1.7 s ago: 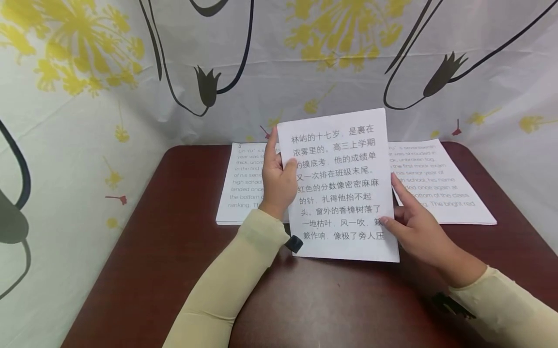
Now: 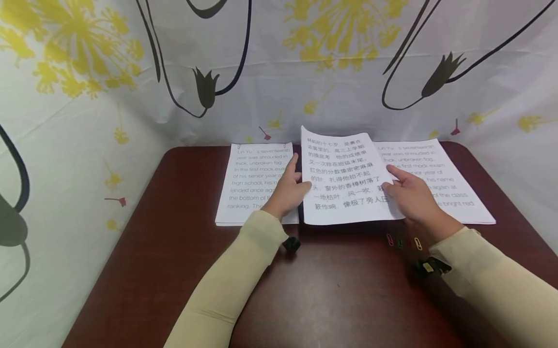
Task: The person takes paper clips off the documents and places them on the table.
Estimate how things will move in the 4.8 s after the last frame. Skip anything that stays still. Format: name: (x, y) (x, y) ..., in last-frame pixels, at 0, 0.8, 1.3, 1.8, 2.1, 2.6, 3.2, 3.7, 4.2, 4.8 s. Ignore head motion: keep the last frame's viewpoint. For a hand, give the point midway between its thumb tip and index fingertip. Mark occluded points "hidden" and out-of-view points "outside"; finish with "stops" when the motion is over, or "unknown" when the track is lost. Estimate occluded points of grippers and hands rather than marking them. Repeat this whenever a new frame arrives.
Chinese-text paper stack: (345, 178) (349, 178) (344, 181) (339, 179) (338, 179) (336, 175) (335, 173) (334, 171) (334, 175) (336, 179)
left hand: (308, 166) (316, 179) (311, 190) (307, 190) (314, 192) (313, 189) (310, 187) (311, 185) (314, 188) (303, 180)
right hand: (391, 172) (394, 170) (387, 180) (390, 195) (388, 194) (384, 187) (381, 185) (382, 183) (382, 188) (388, 187)

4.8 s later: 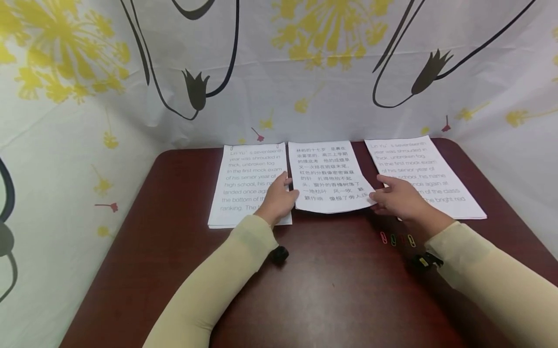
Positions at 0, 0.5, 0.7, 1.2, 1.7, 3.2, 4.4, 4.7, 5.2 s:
left hand: (296, 180) (277, 173) (262, 168) (235, 165) (223, 172) (211, 179) stops
right hand: (380, 185) (374, 178) (363, 177) (337, 178) (317, 178) (287, 185) (285, 183) (284, 182) (288, 179)

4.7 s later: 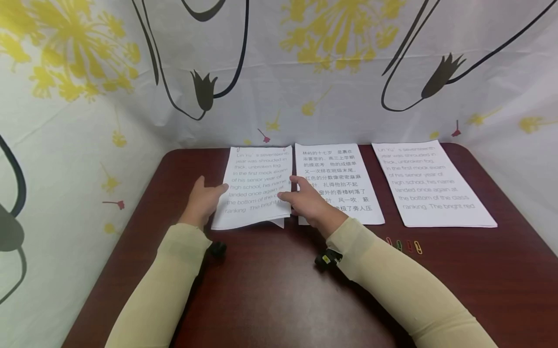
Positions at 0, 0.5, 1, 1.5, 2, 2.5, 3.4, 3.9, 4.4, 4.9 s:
English-text paper stack: (256, 186) (256, 184) (255, 184) (258, 179) (259, 179) (264, 188) (291, 202) (299, 192) (319, 187) (332, 173)
pink paper clip: (285, 150) (283, 147) (283, 146) (281, 146) (283, 149) (285, 153) (289, 132) (293, 115) (336, 104) (354, 91)
dark red paper clip: (238, 150) (235, 150) (235, 150) (234, 153) (235, 153) (235, 158) (264, 167) (267, 156) (289, 143) (278, 119)
left hand: (216, 181) (215, 182) (216, 182) (219, 183) (221, 186) (223, 187) (252, 184) (263, 181) (281, 165) (282, 145)
right hand: (289, 185) (294, 181) (292, 186) (294, 178) (300, 180) (308, 189) (327, 198) (338, 195) (366, 199) (405, 203)

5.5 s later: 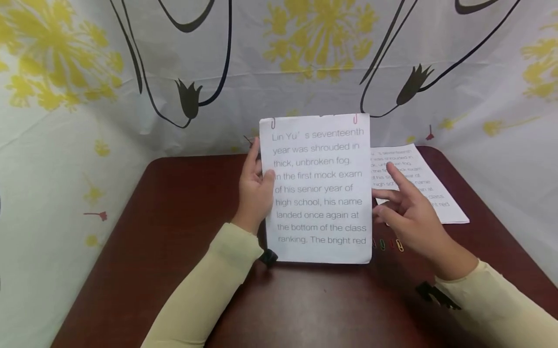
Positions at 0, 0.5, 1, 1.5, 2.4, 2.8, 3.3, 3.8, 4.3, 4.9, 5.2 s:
English-text paper stack: (317, 189) (318, 192) (320, 197) (320, 196) (320, 197) (320, 196) (320, 196) (323, 199) (324, 200) stops
pink paper clip: (356, 119) (361, 126) (366, 132) (367, 129) (403, 173) (410, 229) (404, 240) stops
dark red paper clip: (273, 124) (275, 129) (280, 134) (280, 134) (280, 133) (280, 133) (280, 133) (284, 134) (284, 136) (288, 136) (291, 126)
left hand: (271, 153) (274, 159) (277, 164) (277, 163) (276, 162) (276, 162) (276, 162) (278, 163) stops
right hand: (389, 186) (384, 151) (370, 129) (370, 127) (406, 176) (412, 226) (398, 154) (308, 130) (286, 137) (289, 135) (296, 124)

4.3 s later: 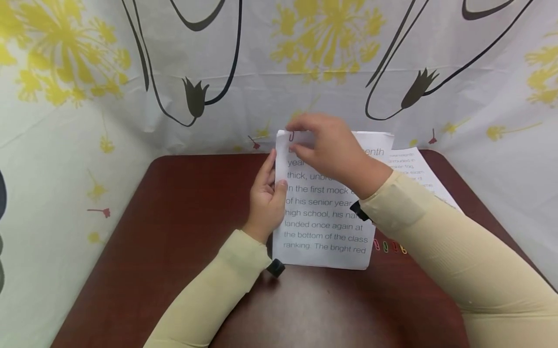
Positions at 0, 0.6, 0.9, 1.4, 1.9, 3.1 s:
English-text paper stack: (330, 200) (332, 204) (331, 203) (321, 194) (314, 186) (248, 178)
dark red paper clip: (291, 136) (296, 136) (299, 127) (371, 148) (411, 224) hidden
left hand: (286, 164) (288, 165) (288, 165) (279, 161) (273, 157) (214, 140)
right hand: (294, 137) (297, 136) (304, 125) (374, 151) (414, 219) (424, 216)

